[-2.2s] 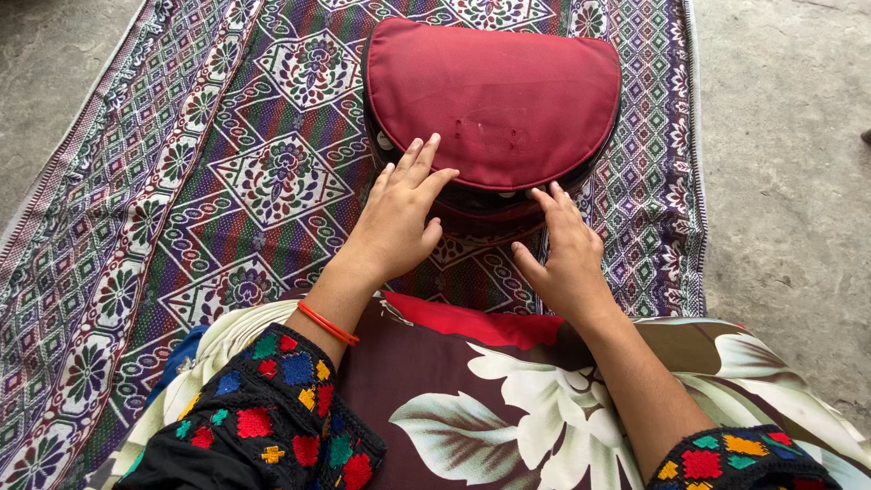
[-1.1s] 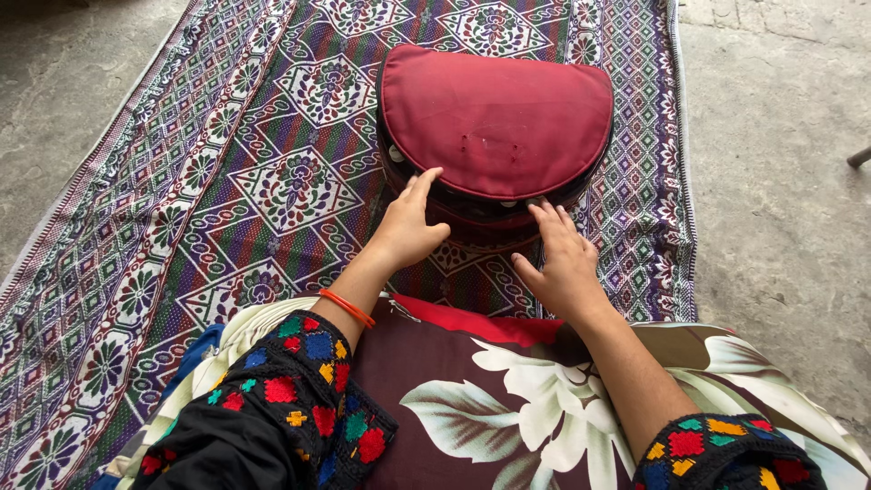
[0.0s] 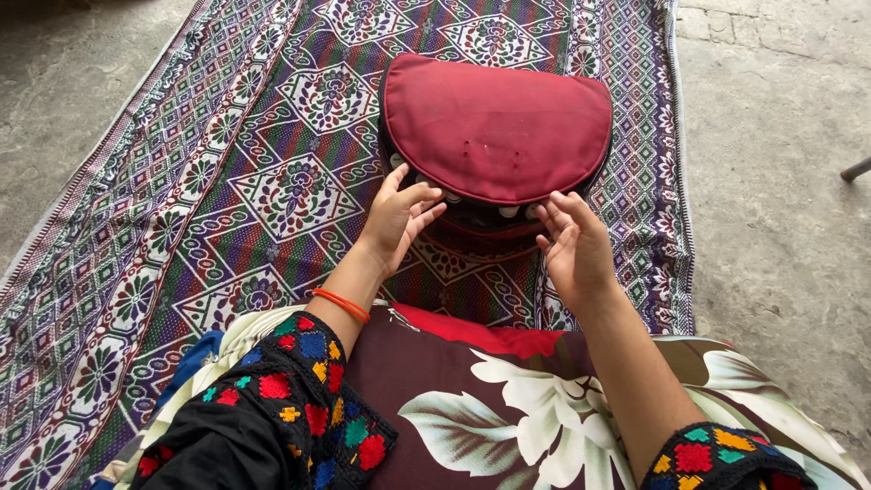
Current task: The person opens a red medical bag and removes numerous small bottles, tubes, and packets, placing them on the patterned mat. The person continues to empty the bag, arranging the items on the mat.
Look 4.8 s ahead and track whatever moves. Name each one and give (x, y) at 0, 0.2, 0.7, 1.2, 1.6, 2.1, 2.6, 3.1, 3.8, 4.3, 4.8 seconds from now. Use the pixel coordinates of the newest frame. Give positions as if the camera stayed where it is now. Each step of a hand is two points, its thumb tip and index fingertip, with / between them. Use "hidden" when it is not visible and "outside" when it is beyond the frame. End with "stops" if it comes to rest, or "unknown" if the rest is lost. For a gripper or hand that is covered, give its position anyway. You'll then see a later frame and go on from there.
red medical bag with lid: (495, 147) (496, 149) (488, 145) (496, 127) (511, 101) (503, 122) (495, 128) stops
left hand: (431, 191)/(406, 166) (423, 177)/(406, 162) (423, 147)/(420, 113) (467, 101)/(444, 42) (512, 34)/outside (470, 65)/outside (458, 92)/(464, 28) (434, 226)/(439, 180) (456, 218)/(469, 182) (468, 210)/(484, 178) (437, 185)/(450, 166)
right hand: (561, 197)/(551, 191) (577, 187)/(560, 172) (563, 160)/(562, 115) (564, 98)/(569, 53) (583, 7)/outside (556, 25)/outside (566, 122)/(568, 87) (564, 223)/(577, 192) (511, 207)/(522, 175) (502, 203)/(508, 178) (512, 186)/(520, 169)

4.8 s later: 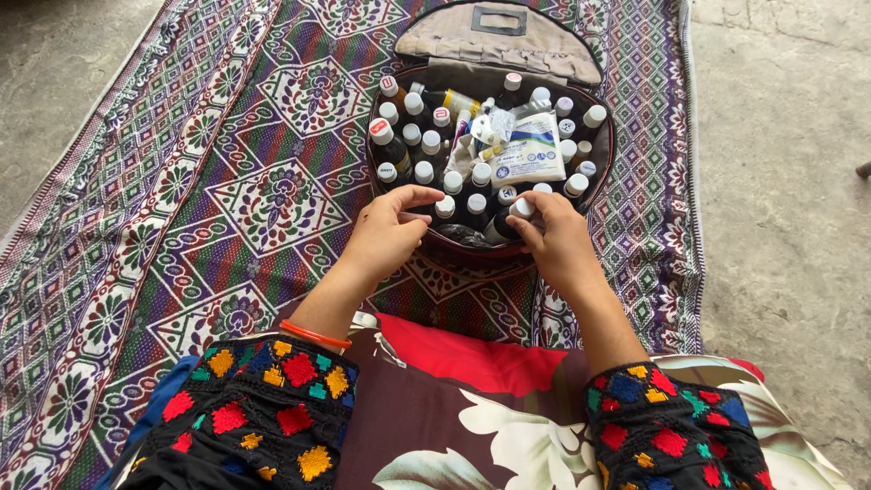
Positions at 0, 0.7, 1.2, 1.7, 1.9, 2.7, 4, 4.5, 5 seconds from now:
dark bottle with white cap and label: (509, 222) (495, 201) (404, 187) (382, 184) (382, 182) (389, 190) (423, 224) (379, 195) (308, 198)
amber bottle with white cap: (535, 235) (535, 235) (532, 233) (529, 231) (529, 230) (516, 217) (455, 217) (413, 178) (324, 175)
left hand: (425, 220)/(441, 197) (456, 237)/(467, 186) (425, 218)/(418, 187) (406, 206)/(398, 185) (405, 205)/(397, 183) (410, 212)/(405, 194) (448, 251)/(440, 210) (420, 215)/(414, 189) (340, 184)/(325, 184)
right hand: (511, 219)/(519, 200) (524, 188)/(520, 161) (514, 198)/(510, 168) (532, 230)/(544, 212) (525, 231)/(538, 216) (536, 205)/(545, 199) (465, 205)/(465, 189) (462, 219)/(462, 186) (465, 221)/(468, 192)

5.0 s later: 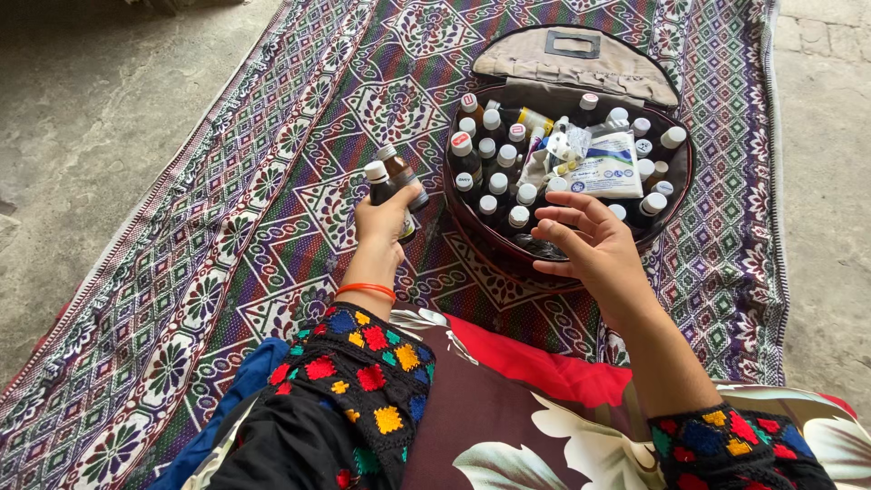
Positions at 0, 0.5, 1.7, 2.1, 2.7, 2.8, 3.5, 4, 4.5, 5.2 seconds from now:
dark bottle with white cap and label: (388, 199) (368, 223) (386, 233) stops
amber bottle with white cap: (403, 178) (376, 194) (395, 211) stops
brown bottle with grey-white label: (645, 214) (645, 214) (645, 214) (648, 218) (640, 222) (641, 221) (658, 194) (535, 216) (515, 206) (512, 205)
left hand: (417, 188)/(400, 187) (395, 207)/(367, 203) (465, 204)/(459, 174) (492, 221)/(494, 196) (495, 219)/(498, 198) (495, 218)/(498, 197) (498, 218)/(503, 195) (545, 248)/(551, 206) (529, 238)/(524, 191) (527, 236)/(527, 195)
right hand: (546, 225)/(547, 198) (552, 224)/(553, 199) (655, 221)/(659, 202) (634, 233)/(643, 198) (627, 235)/(640, 195) (632, 227)/(638, 198) (635, 191)/(654, 163) (527, 220)/(537, 181) (581, 216)/(595, 183) (592, 239)/(591, 215)

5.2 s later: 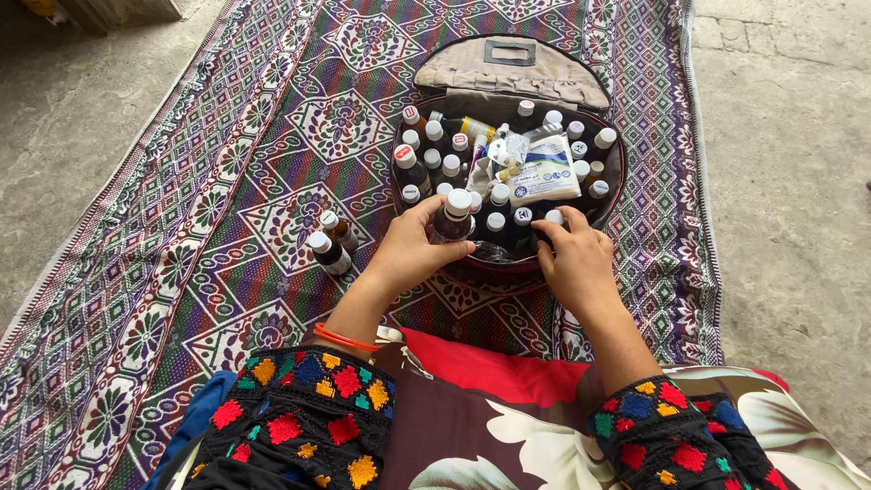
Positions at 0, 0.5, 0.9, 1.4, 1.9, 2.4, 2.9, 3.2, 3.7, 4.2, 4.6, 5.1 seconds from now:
brown bottle with grey-white label: (452, 220) (450, 220) (444, 218) (447, 213) (458, 218) (460, 212) (527, 221) (542, 229) (491, 265) (475, 265) (473, 266) (467, 262)
dark bottle with cream label: (550, 226) (552, 236) (548, 231) (502, 231) (482, 240) (456, 231) (496, 328) (496, 328) (496, 328) (496, 328) (503, 324) (523, 293)
left hand: (473, 250)/(470, 209) (468, 249)/(464, 209) (466, 243)/(456, 198) (462, 237)/(452, 202) (492, 277)/(465, 187) (476, 268)/(469, 189) (516, 308)/(505, 198) (502, 281)/(517, 222) (494, 271)/(493, 227) (482, 279)/(481, 245) (480, 283)/(479, 251) (473, 282)/(474, 243)
right hand: (539, 246)/(536, 224) (546, 240)/(547, 218) (550, 219)/(560, 201) (517, 210)/(529, 189) (498, 218)/(504, 203) (475, 226)/(490, 198) (506, 212)/(513, 199) (515, 231)/(515, 222) (502, 247)/(480, 249) (492, 316)/(529, 307) (487, 328)/(517, 297) (516, 294)/(515, 263)

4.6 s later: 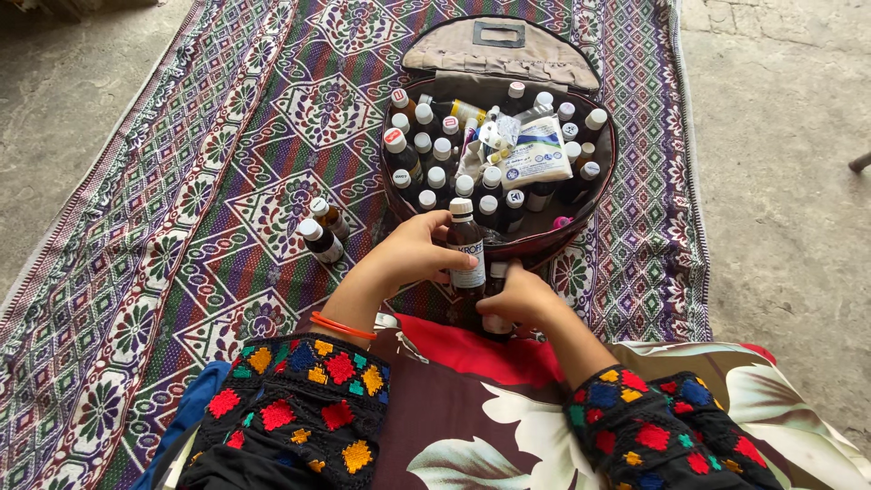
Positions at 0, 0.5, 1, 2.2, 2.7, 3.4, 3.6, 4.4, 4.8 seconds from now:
brown bottle with grey-white label: (465, 248) (458, 244) (469, 243) (556, 243) (576, 248) (796, 228) (754, 232) (669, 239) (642, 241)
dark bottle with cream label: (497, 302) (517, 266) (488, 276) (551, 279) (559, 283) (733, 250) (693, 256) (643, 271) (635, 274)
left hand: (472, 264)/(471, 233) (466, 263)/(466, 224) (464, 267)/(482, 229) (405, 334)/(394, 320) (437, 340)/(431, 323) (466, 340)/(470, 323) (456, 329)/(463, 305) (452, 324)/(460, 295) (451, 313)/(459, 289)
right hand: (480, 309)/(510, 279) (509, 274)/(507, 243) (471, 284)/(468, 228) (507, 263)/(512, 211) (513, 264)/(521, 204) (696, 229)/(735, 198) (664, 240)/(702, 216) (633, 258)/(645, 235) (638, 252)/(683, 224)

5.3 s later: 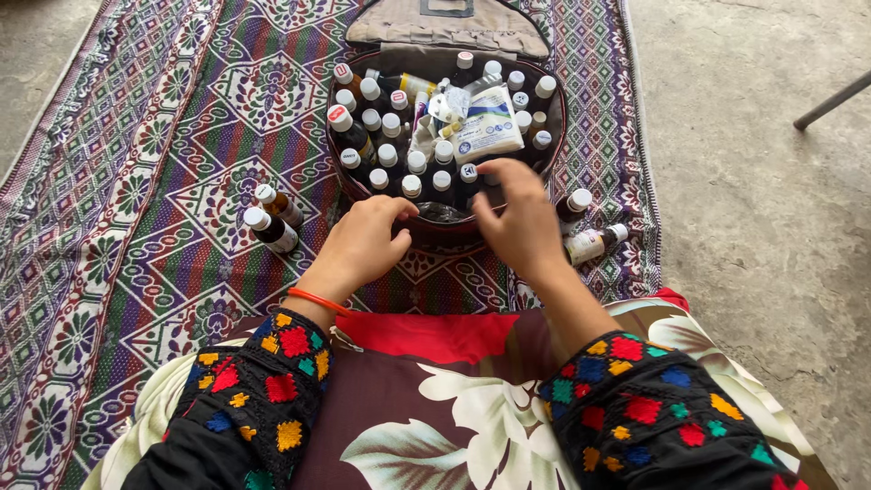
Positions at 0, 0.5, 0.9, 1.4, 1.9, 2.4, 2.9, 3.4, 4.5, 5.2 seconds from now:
crumpled dark plastic packet: (441, 212) (441, 212) (427, 224) (444, 200) (488, 299) (461, 299) stops
small dark bottle with white cap: (411, 189) (411, 189) (411, 189) (411, 189) (411, 189) (411, 189) (411, 189) (411, 189) (396, 181) (300, 146)
small dark bottle with white cap: (441, 188) (441, 188) (441, 188) (441, 188) (441, 188) (441, 188) (441, 188) (438, 200) (458, 207) (399, 228)
left hand: (407, 234)/(411, 214) (401, 257)/(410, 220) (401, 261)/(411, 226) (403, 246)/(409, 203) (403, 242)/(411, 211) (402, 243)/(410, 217) (404, 244)/(414, 207) (408, 246)/(417, 211) (414, 224)/(402, 161) (334, 197)/(315, 132)
right hand: (480, 195)/(484, 168) (427, 225)/(439, 200) (430, 234)/(428, 214) (462, 190)/(453, 186) (476, 280)/(477, 284) (479, 266)/(482, 267) (442, 215)/(437, 190) (436, 224)/(425, 186) (444, 206)/(450, 190) (378, 225)/(384, 205)

